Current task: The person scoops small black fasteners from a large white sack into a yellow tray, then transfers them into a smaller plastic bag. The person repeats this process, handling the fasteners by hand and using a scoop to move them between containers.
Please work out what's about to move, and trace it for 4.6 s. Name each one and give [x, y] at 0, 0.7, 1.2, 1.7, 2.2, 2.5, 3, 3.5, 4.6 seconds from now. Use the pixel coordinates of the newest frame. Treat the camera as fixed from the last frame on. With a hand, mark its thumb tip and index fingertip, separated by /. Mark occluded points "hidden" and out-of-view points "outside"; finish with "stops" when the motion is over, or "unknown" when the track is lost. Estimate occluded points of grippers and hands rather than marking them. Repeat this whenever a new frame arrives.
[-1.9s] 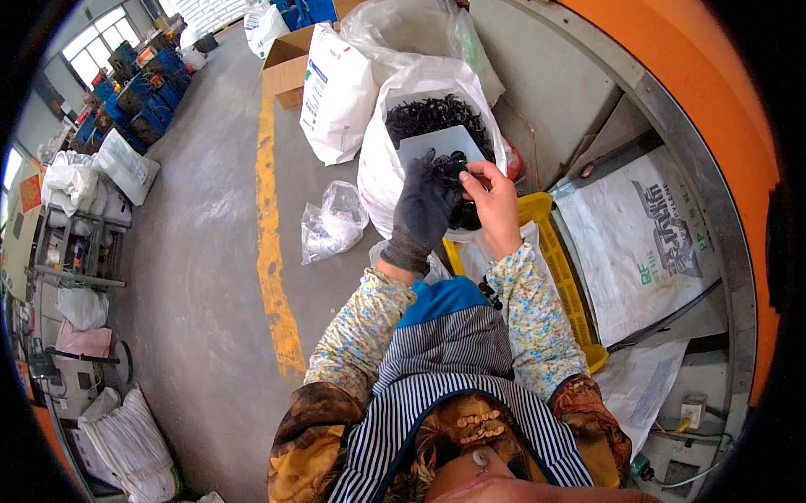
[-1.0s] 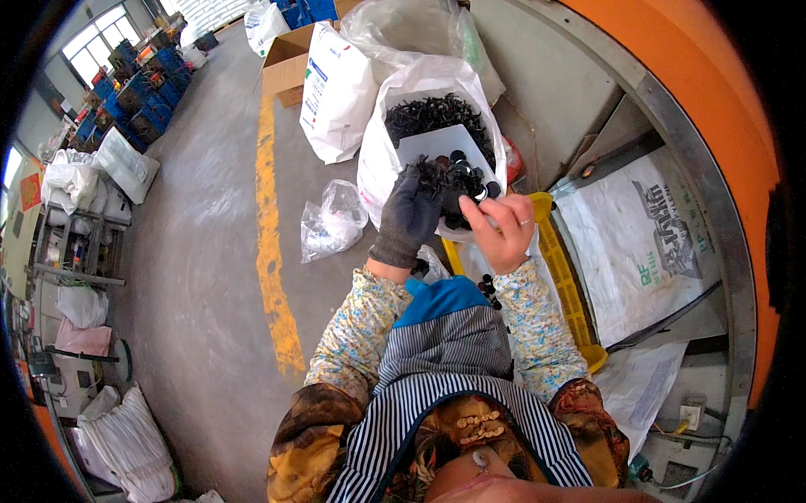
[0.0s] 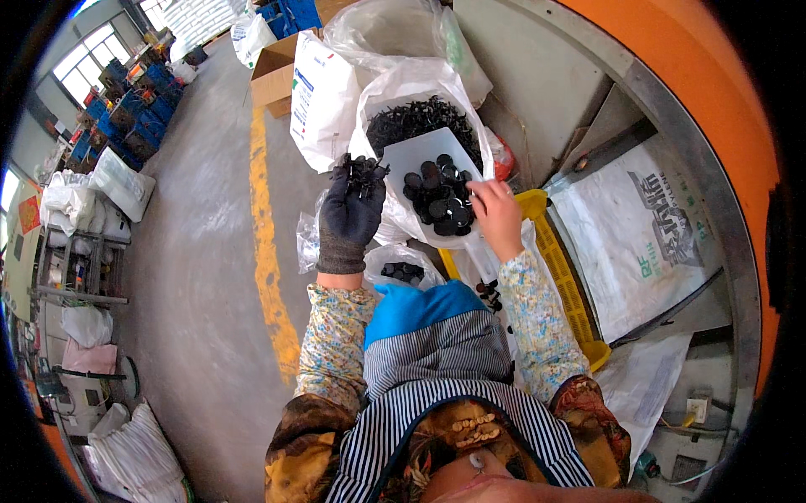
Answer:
white plastic scoop: [432, 182] [432, 182] [432, 182] [432, 182] [432, 182] [432, 182] [432, 182] [432, 182] [516, 230]
handful of black plastic sprues: [363, 175] [415, 106] hidden hidden hidden hidden hidden hidden hidden
black plastic sprue piece: hidden [455, 174] [456, 171] [431, 167] [417, 174] [429, 177] [355, 153] [361, 170] hidden
batch of black round caps: [440, 196] [440, 196] [440, 196] [440, 196] [440, 196] [440, 196] [440, 196] [440, 196] [506, 237]
left hand: [339, 173]/[345, 155] [411, 99]/[406, 83] [445, 162]/[441, 157] [407, 155]/[412, 143] [394, 163]/[400, 133] [408, 165]/[409, 143] [333, 148]/[334, 134] [341, 164]/[345, 153] [475, 273]/[493, 250]
right hand: [471, 201]/[470, 187] [465, 178]/[462, 166] [466, 171]/[465, 161] [463, 186]/[461, 178] [461, 194]/[459, 176] [438, 201]/[445, 177] [486, 192]/[489, 171] [466, 206]/[452, 194] [503, 312]/[502, 308]

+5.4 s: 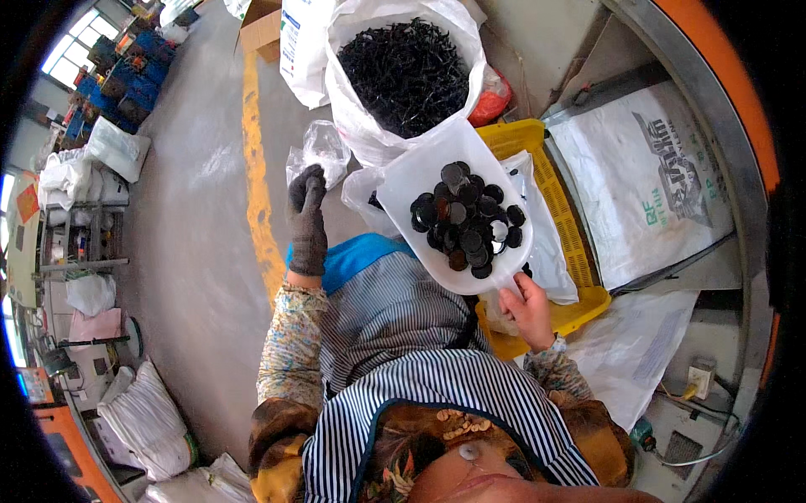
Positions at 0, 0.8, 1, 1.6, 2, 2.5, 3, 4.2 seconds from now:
white plastic scoop: [456, 207] [462, 226] [444, 214] [430, 202] [413, 200] [442, 190] [553, 267] [518, 295]
batch of black round caps: [466, 220] [475, 236] [460, 223] [445, 206] [415, 207] [387, 204] stops
left hand: [313, 182]/[316, 169] [403, 247]/[398, 239] [399, 246]/[394, 238] [394, 249]/[391, 248] [394, 252]/[392, 248] [392, 249]/[391, 247] [377, 230]/[372, 210] [380, 235]/[380, 222]
right hand: [503, 290]/[503, 286] [515, 283]/[515, 279] [502, 263]/[503, 260] [491, 215]/[495, 218] [465, 194]/[484, 199] [498, 196]/[517, 201] [564, 291]/[573, 293] [533, 314]/[536, 328]

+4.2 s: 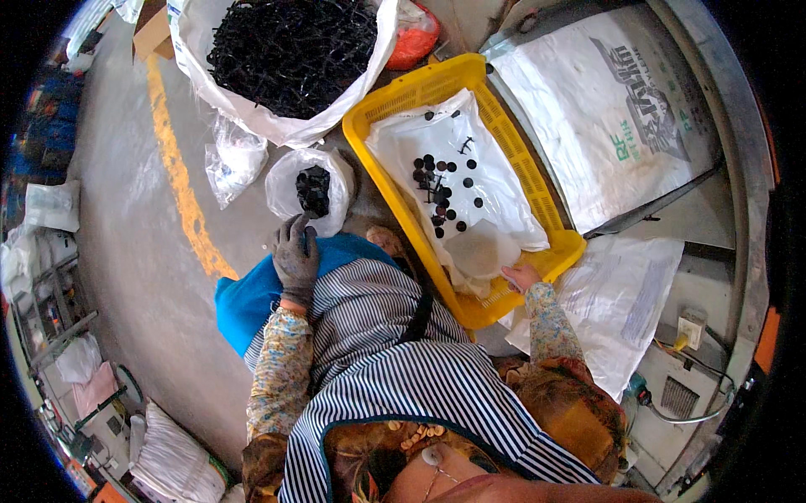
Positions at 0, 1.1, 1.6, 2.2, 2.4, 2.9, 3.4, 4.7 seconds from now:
white plastic scoop: [481, 251] [434, 157] [443, 186] [443, 152] [449, 170] [480, 245] [491, 215] [479, 224]
right hand: [501, 267]/[507, 280] [473, 156]/[477, 157] [474, 187]/[480, 180] [474, 147]/[477, 146] [487, 175]/[496, 169] [508, 267]/[515, 279] [517, 234]/[527, 235] [516, 245]/[515, 253]

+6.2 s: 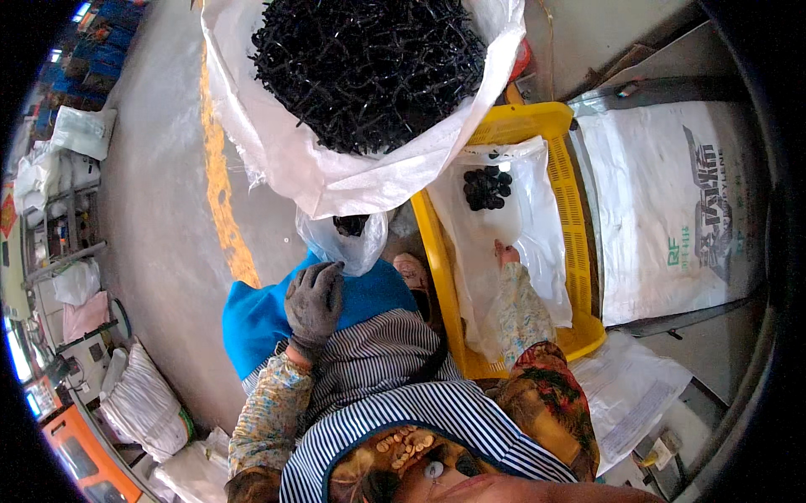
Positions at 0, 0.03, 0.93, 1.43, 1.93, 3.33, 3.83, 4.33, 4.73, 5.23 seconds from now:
white plastic scoop: [489, 207] [489, 207] [508, 250] [391, 52] [328, 43] stops
handful of black plastic sprues: hidden hidden hidden hidden hidden [417, 33] [355, 39] [396, 72] [393, 35] [367, 23]
batch of black round caps: [486, 187] [486, 187] [509, 256] [415, 117] [347, 126] stops
left hand: [337, 280]/[336, 266] [338, 280]/[337, 267] [349, 279]/[349, 262] [358, 309]/[357, 291] [254, 184]/[233, 144] [278, 130]/[264, 78] [359, 49]/[349, 33] [387, 86]/[387, 68] [389, 50]/[376, 21] [408, 63]/outside
right hand: [497, 234]/[495, 238] [498, 234]/[496, 239] [543, 297]/[541, 291] [470, 147]/[467, 164] [440, 161]/[470, 138] [401, 37]/[412, 31] [409, 87]/[418, 26] [437, 91]/[439, 54] [447, 42]/[461, 17] outside/[402, 9]

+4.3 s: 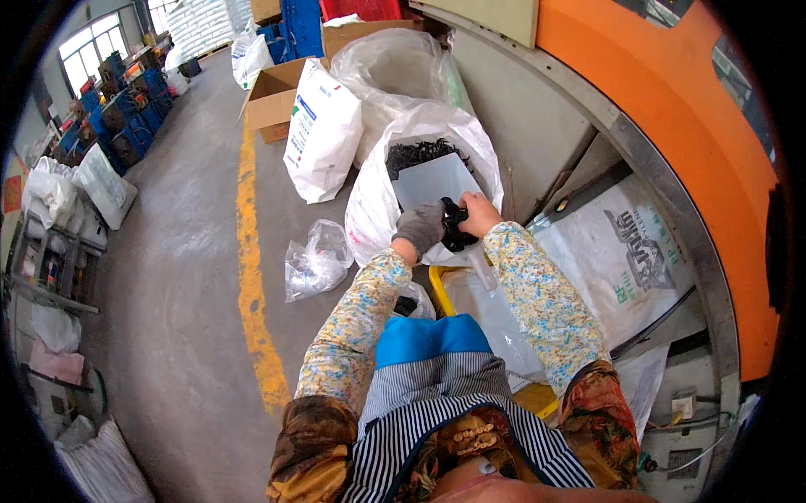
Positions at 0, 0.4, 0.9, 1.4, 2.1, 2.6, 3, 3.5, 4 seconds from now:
handful of black plastic sprues: [445, 214] [446, 193] [443, 186] [438, 184] [438, 193] [443, 194] [443, 193] [431, 191] [430, 190]
left hand: [440, 221]/[439, 211] [444, 201]/[438, 184] [462, 208]/[451, 173] [443, 184]/[450, 176] [449, 196]/[450, 189] [434, 178]/[439, 176] [435, 185]/[446, 181] [414, 182]/[428, 175] [403, 184]/[419, 166]
right hand: [462, 226]/[463, 204] [467, 198]/[473, 183] [466, 165]/[455, 180] [470, 197]/[460, 173] [471, 188]/[468, 189] [471, 204]/[475, 190] [455, 208]/[460, 190] [450, 213]/[457, 199] [448, 218]/[452, 209]

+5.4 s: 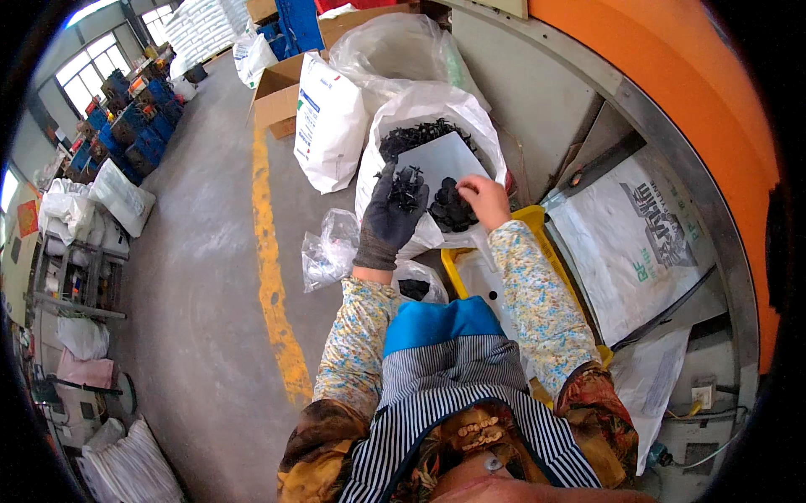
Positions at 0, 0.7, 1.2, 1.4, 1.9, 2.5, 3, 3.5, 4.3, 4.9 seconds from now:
white plastic scoop: [445, 182] [445, 182] [445, 182] [445, 182] [530, 171] [607, 246] [559, 289] [502, 292] [470, 286] [456, 278]
handful of black plastic sprues: [405, 190] [436, 192] [409, 193] [369, 196] [398, 152] hidden hidden hidden hidden hidden
batch of black round caps: [452, 206] [452, 206] [452, 206] [452, 206] [517, 195] [589, 263] [549, 304] [504, 312] [477, 304] [463, 289]
left hand: [390, 176]/[395, 165] [403, 185]/[424, 166] [381, 190]/[401, 168] [343, 192]/[366, 167] [388, 147]/[397, 134] [429, 219]/[428, 204] [410, 259]/[417, 246] [382, 293]/[354, 293] [379, 307]/[371, 310] [379, 307]/[373, 310]
right hand: [461, 190]/[460, 186] [459, 173]/[455, 163] [482, 189]/[487, 174] [479, 249]/[490, 244] [510, 258]/[514, 259] [575, 318]/[575, 315] [547, 346]/[548, 343] [518, 348]/[519, 346] [505, 334]/[506, 332] [494, 295]/[506, 294]

